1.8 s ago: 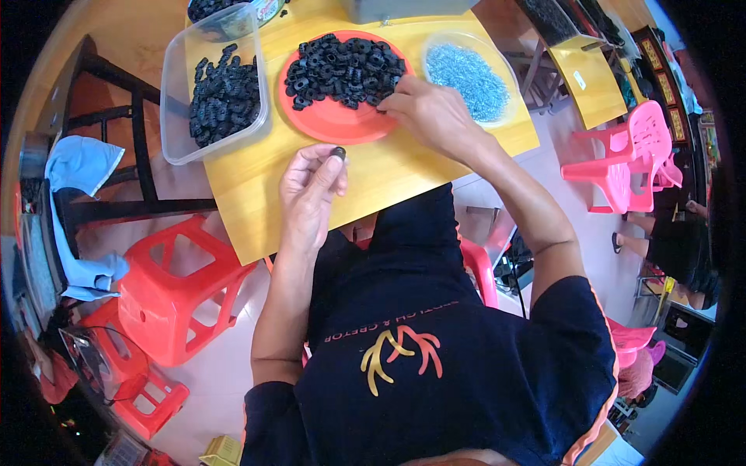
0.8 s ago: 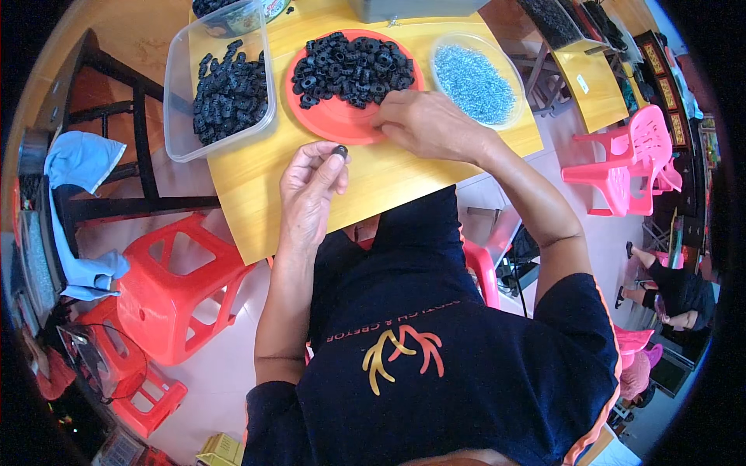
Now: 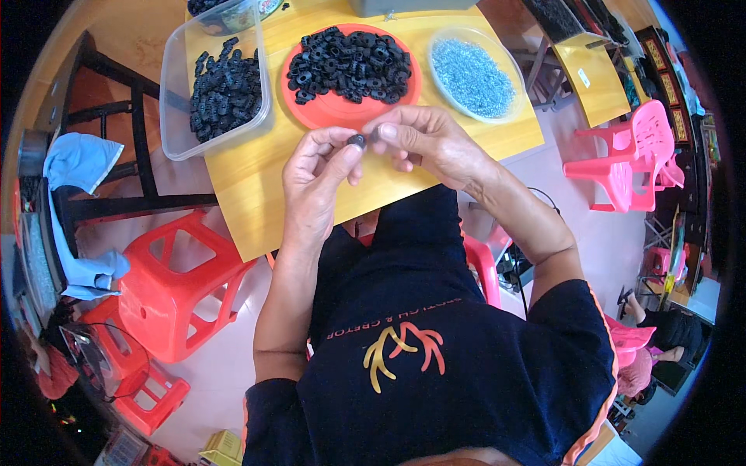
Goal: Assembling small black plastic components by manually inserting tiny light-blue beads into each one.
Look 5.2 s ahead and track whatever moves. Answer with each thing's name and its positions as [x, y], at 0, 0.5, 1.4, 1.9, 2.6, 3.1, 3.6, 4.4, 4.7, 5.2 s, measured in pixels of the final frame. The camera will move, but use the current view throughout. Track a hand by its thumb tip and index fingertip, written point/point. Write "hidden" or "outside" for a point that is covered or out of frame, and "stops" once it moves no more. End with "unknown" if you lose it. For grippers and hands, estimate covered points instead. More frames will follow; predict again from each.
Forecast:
black plastic ring: [357, 141] [359, 139] [360, 138] [362, 138] [368, 150] [365, 149] [378, 164] [377, 142] [377, 133] hidden
small black plastic plug: [374, 135] [373, 139] [375, 130] [371, 132] [376, 148] [373, 148] [387, 164] [388, 139] [388, 129] hidden
left hand: [352, 149]/[351, 135] [356, 147]/[354, 133] [358, 146]/[353, 131] [361, 147]/[358, 134] [366, 159]/[364, 146] [361, 154]/[361, 145] [382, 173]/[383, 152] [383, 157]/[384, 140] [376, 141]/[368, 122] [244, 90]/[237, 71]
right hand: [385, 128]/[367, 133] [385, 141]/[375, 128] [390, 125]/[378, 120] [385, 128]/[378, 123] [388, 146]/[377, 142] [381, 148]/[378, 149] [394, 155]/[379, 165] [393, 133]/[388, 149] [408, 111]/[385, 136] [441, 80]/[423, 87]

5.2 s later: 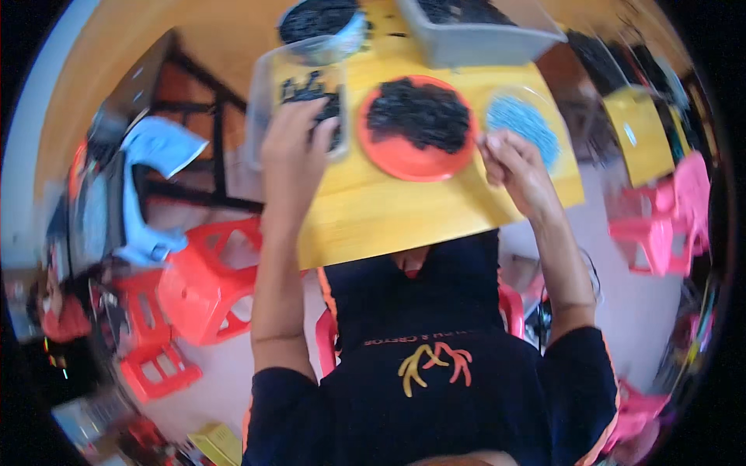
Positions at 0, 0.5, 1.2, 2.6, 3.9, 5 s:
black plastic ring: hidden hidden hidden hidden [421, 144] [446, 158]
tiny light-blue bead: hidden hidden hidden hidden [521, 129] [460, 154]
left hand: [330, 124]/[325, 107] [348, 180]/[353, 170] [380, 206]/[383, 196] [408, 221]/[411, 213] [416, 150]/[418, 136] [451, 164]/[451, 151]
right hand: [493, 138]/[478, 142] [546, 127]/[539, 124] [540, 145]/[536, 143] [517, 143]/[513, 129] [526, 141]/[519, 130] [477, 161]/[464, 151]

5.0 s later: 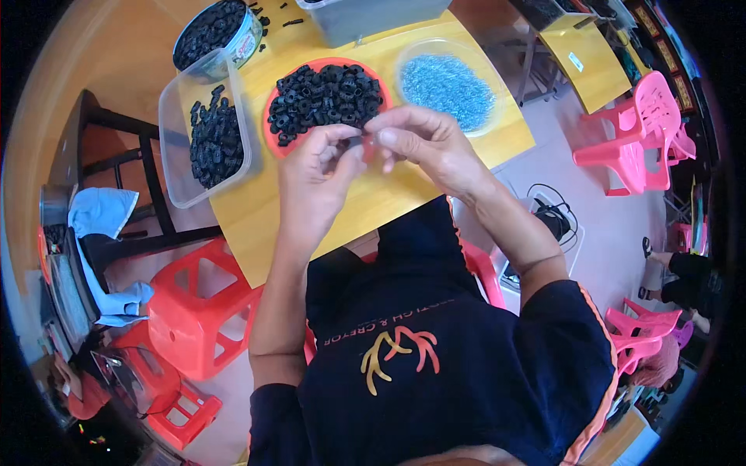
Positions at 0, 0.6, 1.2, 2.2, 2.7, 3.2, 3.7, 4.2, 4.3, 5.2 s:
black plastic ring: [353, 142] [353, 164] hidden [319, 170] [336, 160] [340, 163] [342, 165] [361, 185] [363, 185] [361, 175]
small black plastic plug: hidden hidden hidden [334, 130] [344, 149] [344, 157] [349, 162] [367, 183] [369, 182] [367, 174]
tiny light-blue bead: [364, 135] [358, 158] hidden hidden hidden hidden hidden hidden hidden hidden
left hand: [360, 147]/[357, 132] [360, 169]/[358, 158] [348, 190]/[352, 181] [324, 180]/[326, 165] [339, 170]/[334, 155] [344, 170]/[344, 161] [346, 173]/[346, 167] [358, 190]/[360, 183] [361, 193]/[363, 186] [358, 183]/[356, 173]
right hand: [384, 137]/[369, 130] [370, 157]/[364, 148] [373, 201]/[347, 186] [339, 134]/[336, 132] [358, 142]/[336, 144] [354, 157]/[345, 154] [358, 164]/[364, 161] [370, 186]/[381, 184] [374, 191]/[386, 187] [378, 174]/[383, 169]

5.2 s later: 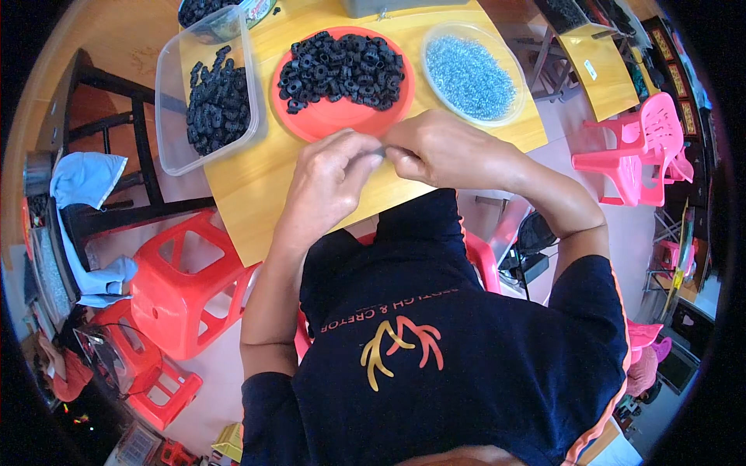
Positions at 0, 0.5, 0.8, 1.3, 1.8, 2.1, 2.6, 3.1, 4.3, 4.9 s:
black plastic ring: [379, 151] [381, 149] [382, 150] [380, 145] [256, 108] hidden hidden hidden hidden hidden
small black plastic plug: [385, 150] [388, 148] [388, 150] [387, 143] [263, 103] hidden hidden hidden hidden hidden
black plastic ring: hidden hidden hidden hidden hidden hidden [338, 104] [335, 123] [370, 148] [388, 137]
left hand: [374, 159]/[373, 149] [374, 156]/[376, 150] [378, 157]/[377, 145] [376, 153]/[377, 131] [265, 121]/[253, 96] [228, 122]/[210, 94] [318, 163]/[317, 145] [328, 139]/[325, 122] [371, 155]/[371, 142] [387, 145]/[386, 132]
right hand: [398, 152]/[403, 147] [394, 146]/[396, 163] [400, 133]/[387, 166] [397, 121]/[385, 146] [382, 129]/[367, 134] [360, 109]/[354, 99] [349, 110]/[348, 101] [348, 124]/[342, 119] [463, 103]/[460, 90] [477, 87]/[470, 87]

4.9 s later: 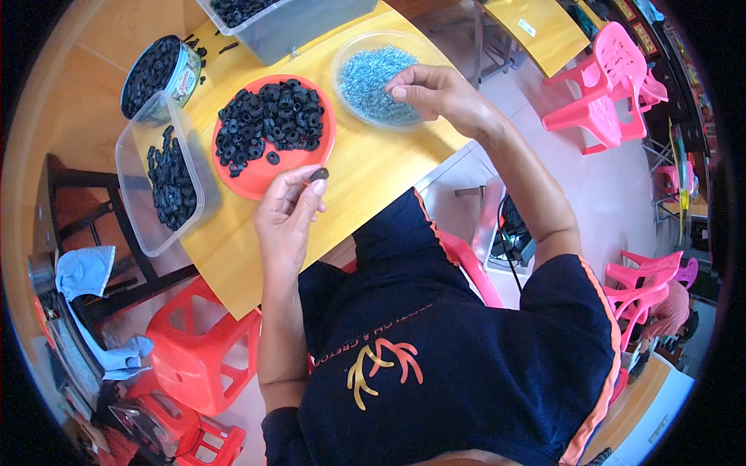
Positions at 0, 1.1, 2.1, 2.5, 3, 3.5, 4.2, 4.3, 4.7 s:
black plastic ring: [319, 175] [300, 214] [281, 206] [277, 203] [272, 205] [271, 190] [278, 183] [278, 185] [282, 192]
small black plastic plug: hidden hidden hidden [282, 172] [272, 160] [277, 179] stops
tiny light-blue bead: [388, 91] [301, 214] hidden hidden hidden [272, 189] [278, 183] [279, 185] [282, 192]
left hand: [320, 183]/[317, 170] [302, 223]/[297, 213] [285, 215]/[280, 205] [282, 210]/[275, 202] [278, 212]/[272, 204] [275, 198]/[270, 187] [282, 192]/[274, 179] [284, 195]/[276, 182] [287, 203]/[280, 189]
right hand: [394, 94]/[390, 96] [307, 174]/[307, 167] [303, 162]/[292, 160] [299, 156]/[295, 152] [292, 168]/[287, 164] [286, 184]/[278, 182] [291, 176]/[275, 167] [290, 177]/[274, 168] [288, 176]/[277, 173]

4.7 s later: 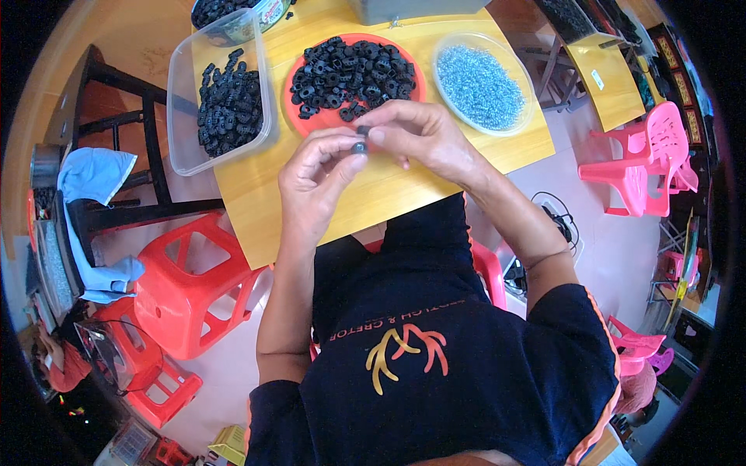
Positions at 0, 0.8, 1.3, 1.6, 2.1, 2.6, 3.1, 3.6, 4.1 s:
small black plastic plug: [362, 129] [385, 110] [371, 121] [370, 123] [368, 122] [365, 129] [368, 131] [370, 133] [375, 140]
right hand: [372, 134]/[359, 128] [391, 118]/[378, 112] [382, 126]/[369, 116] [384, 127]/[371, 111] [382, 120]/[369, 120] [376, 132]/[370, 126] [378, 125]/[372, 133] [380, 128]/[372, 135] [381, 136]/[382, 142]

